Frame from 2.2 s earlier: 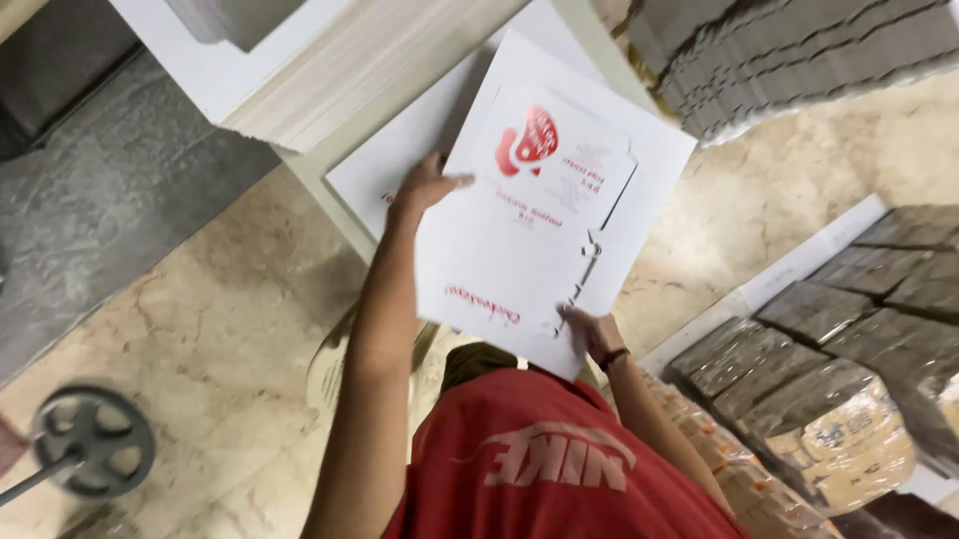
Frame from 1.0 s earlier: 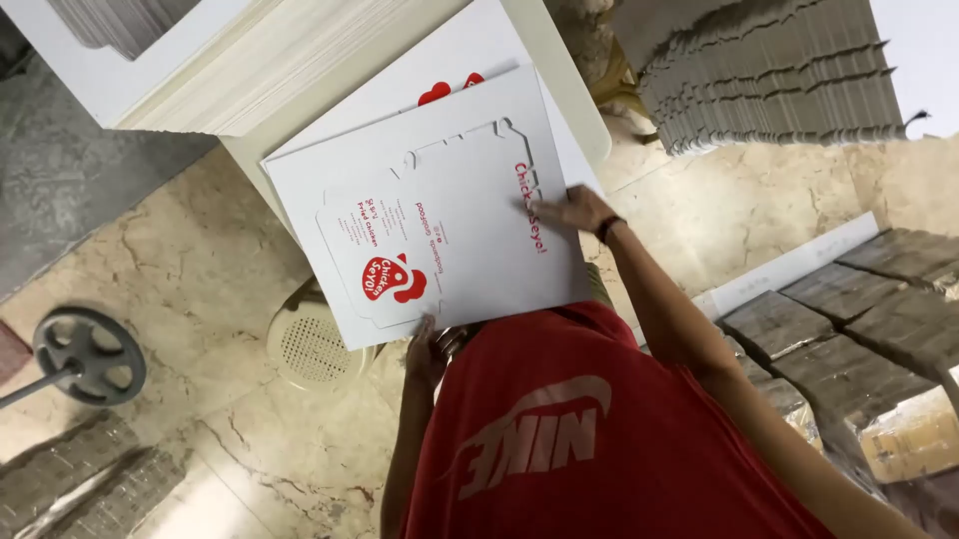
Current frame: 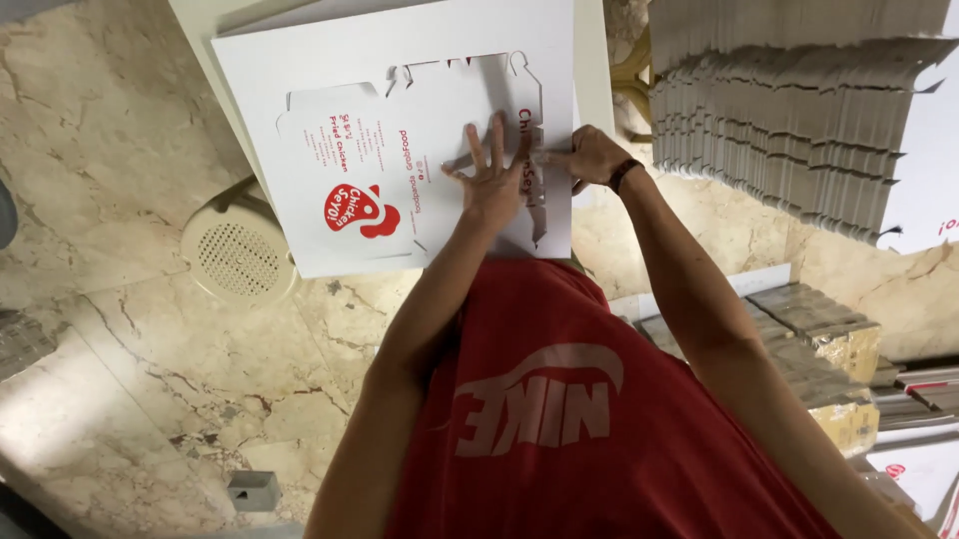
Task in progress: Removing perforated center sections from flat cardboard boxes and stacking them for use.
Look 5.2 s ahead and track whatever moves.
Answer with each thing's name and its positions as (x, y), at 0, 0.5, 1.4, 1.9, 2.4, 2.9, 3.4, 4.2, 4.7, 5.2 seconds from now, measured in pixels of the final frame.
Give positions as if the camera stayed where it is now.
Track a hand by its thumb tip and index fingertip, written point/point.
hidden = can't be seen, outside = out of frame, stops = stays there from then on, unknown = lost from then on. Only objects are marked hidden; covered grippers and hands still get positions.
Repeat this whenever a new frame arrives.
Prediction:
white printed cardboard box blank: (408, 150) (405, 136) (408, 126) (408, 120) (412, 121) (412, 121) (415, 124) (419, 134) (421, 116) (412, 102)
left hand: (520, 191)/(528, 137) (540, 204)/(528, 135) (526, 203)/(532, 126) (504, 188)/(534, 120) (481, 201)/(513, 145) (468, 174)/(510, 148) (461, 201)/(485, 152) (445, 214)/(458, 154) (364, 220)/(348, 182) (338, 227)/(292, 216)
right hand: (544, 155)/(562, 166) (557, 192)/(563, 209) (544, 194)/(537, 215) (530, 201)/(537, 216) (518, 191)/(514, 216) (502, 212)/(509, 224) (509, 202)/(498, 222) (459, 219)/(463, 251) (466, 255)/(473, 268) (541, 116)/(574, 99)

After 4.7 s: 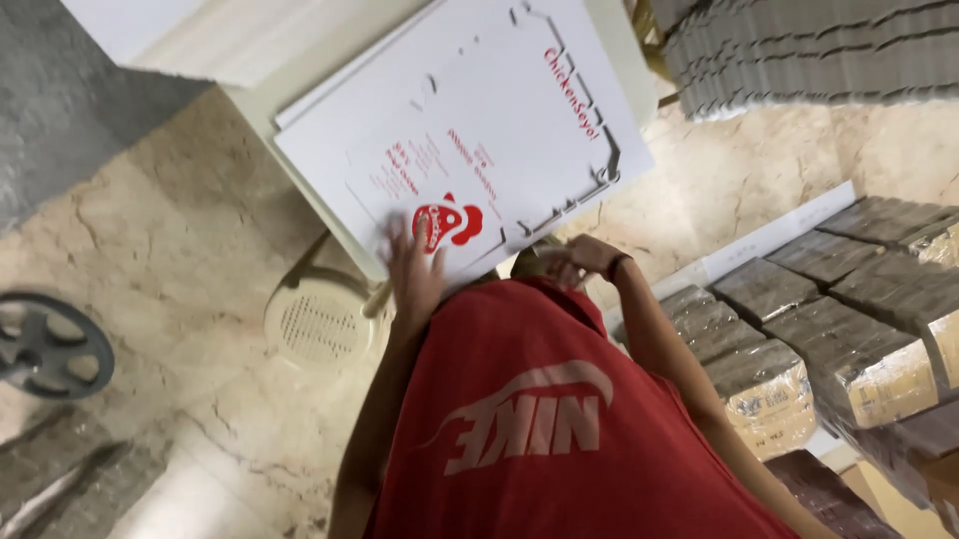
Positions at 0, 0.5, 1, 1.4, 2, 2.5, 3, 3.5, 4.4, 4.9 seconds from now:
white printed cardboard box blank: (468, 138) (453, 130) (468, 137) (470, 142) (476, 149) (479, 138) (479, 138) (479, 138) (463, 133) (503, 154)
left hand: (446, 244)/(426, 211) (421, 259)/(376, 263) (419, 254)/(377, 262) (412, 266)/(384, 269) (410, 274)/(371, 276) (318, 232)/(235, 253) outside outside (394, 199)/(325, 192) (410, 226)/(400, 204)
right hand: (549, 248)/(557, 261) (581, 100)/(606, 74) (577, 94)/(608, 68) (581, 90)/(604, 56) (599, 95)/(615, 52) outside outside outside (563, 79)/(582, 39) (605, 82)/(612, 101)

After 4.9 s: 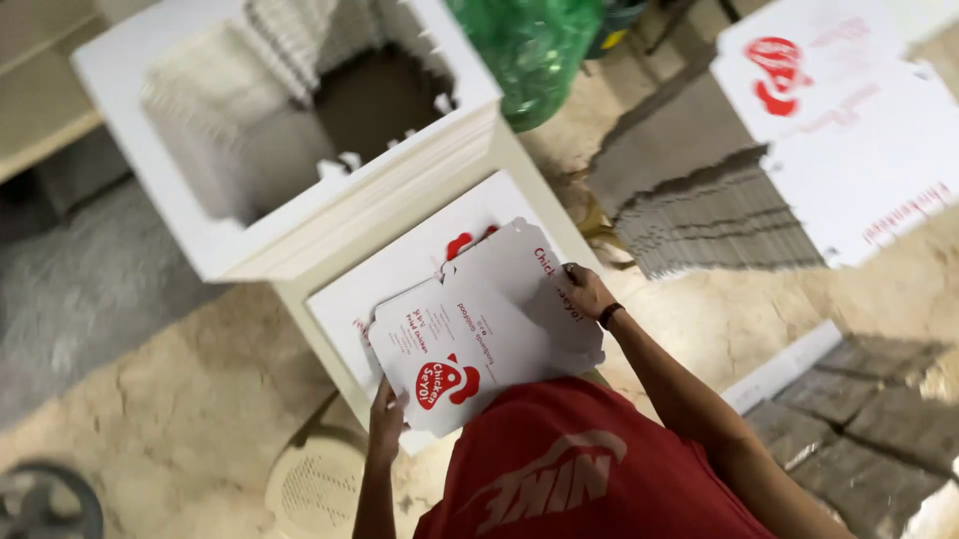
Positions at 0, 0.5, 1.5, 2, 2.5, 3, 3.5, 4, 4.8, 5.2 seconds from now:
white printed cardboard box blank: (487, 326) (768, 152) (798, 130) (811, 139) stops
white printed perforated cardboard sheet: (412, 269) (412, 269) (412, 269) (412, 269) (451, 297) (461, 299) (457, 300) (457, 297) (453, 298) (449, 300)
left hand: (407, 392)/(400, 372) (638, 80)/(637, 49) (748, 11)/(735, 12) (546, 224)/(541, 208) (371, 351)/(340, 340) (354, 302)/(335, 281) (351, 303)/(333, 286) (347, 302)/(329, 285) (337, 301)/(323, 285) (324, 303)/(320, 303)
right hand: (555, 274)/(564, 286) (946, 200)/(954, 187) outside (888, 195)/(940, 190) (595, 307)/(601, 300) (594, 313)/(608, 305) stops

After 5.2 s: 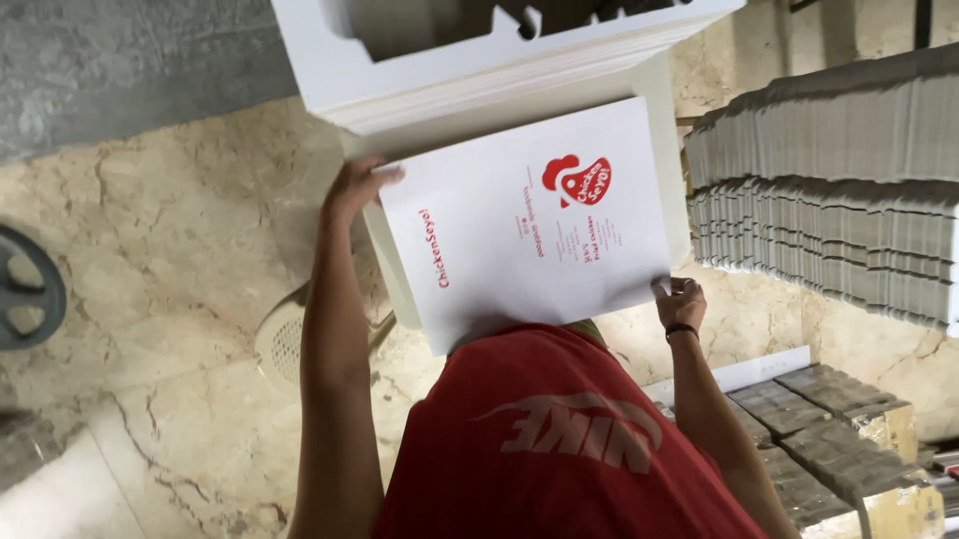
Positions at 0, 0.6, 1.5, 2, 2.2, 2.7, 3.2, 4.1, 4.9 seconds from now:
white printed perforated cardboard sheet: (527, 225) (524, 224) (546, 250) (530, 236) (532, 233) (529, 233) (529, 243) (526, 238) (538, 248)
left hand: (402, 183)/(392, 180) (408, 266)/(391, 243) (527, 276)/(479, 259) (609, 252)/(587, 202) (613, 265)/(611, 194) (601, 255)/(609, 199) (588, 244)/(572, 198) (539, 313)/(567, 253) (525, 286)/(564, 256)
right hand: (655, 283)/(670, 283) (655, 285)/(668, 283) (651, 296)/(645, 291) (631, 291)/(633, 305) (668, 216)/(651, 222) (623, 181)/(652, 199) (608, 179)/(645, 198) (596, 323)/(591, 303) (596, 317)/(585, 330)

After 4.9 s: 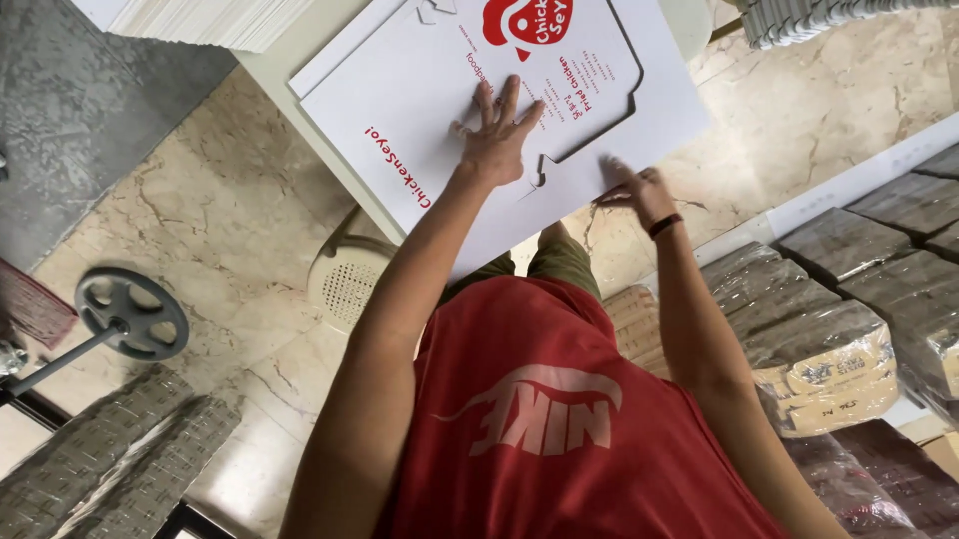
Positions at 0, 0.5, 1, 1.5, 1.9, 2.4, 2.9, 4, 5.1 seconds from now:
white printed perforated cardboard sheet: (502, 105) (489, 99) (506, 106) (497, 106) (511, 102) (519, 106) (487, 74) (527, 78) (502, 156)
left hand: (504, 158)/(541, 104) (515, 180)/(539, 106) (480, 155)/(536, 104) (435, 216)/(469, 158) (498, 222)/(511, 151) (486, 211)/(514, 146) (442, 178)/(487, 125) (441, 82)/(405, 35) (529, 253)/(529, 242)
right hand: (603, 166)/(597, 187) (526, 174)/(559, 207) (538, 221)/(536, 220) (517, 215)/(510, 208) (540, 217)/(532, 212) (535, 217)/(530, 225) (511, 202)/(506, 203) (535, 228)/(539, 240) outside

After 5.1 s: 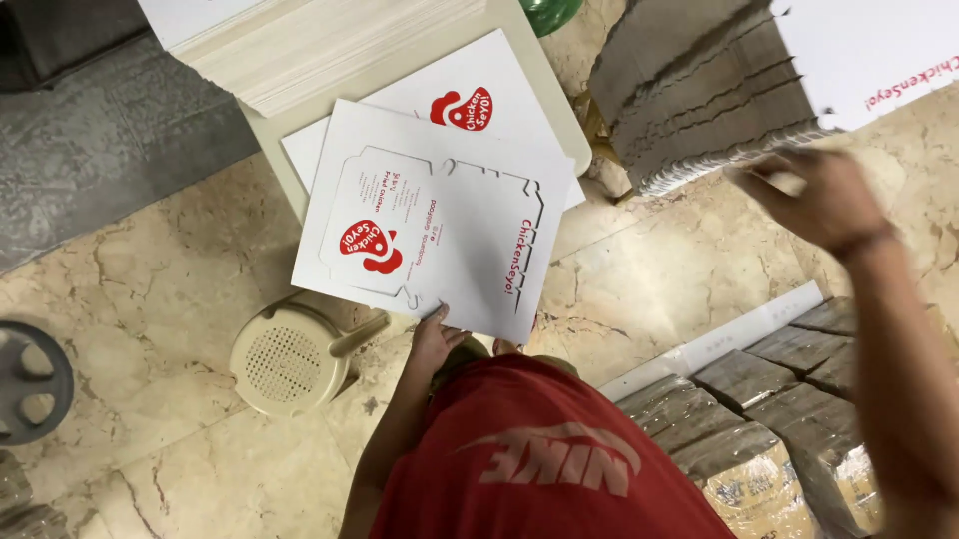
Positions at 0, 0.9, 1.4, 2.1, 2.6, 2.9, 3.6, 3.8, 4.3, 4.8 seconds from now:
white printed perforated cardboard sheet: (432, 222) (460, 205) (427, 177) (405, 180) (407, 163) (406, 173) (406, 174) (402, 179) (394, 170) (406, 173)
left hand: (444, 305)/(448, 301) (448, 301)/(443, 294) (357, 297)/(339, 285) (526, 195)/(505, 141) (520, 194)/(506, 147) (522, 204)/(506, 141) (506, 205)/(504, 144) (502, 193)/(503, 145) (502, 202)/(501, 138) (463, 215)/(483, 170)
right hand: (730, 180)/(741, 177) (559, 237)/(575, 241) (523, 179)/(542, 174) (511, 162)/(543, 158) (528, 180)/(549, 198) (535, 204)/(553, 221) (524, 195)/(533, 213) (526, 202)/(542, 224) (514, 204)/(523, 215) (500, 199)/(504, 217)

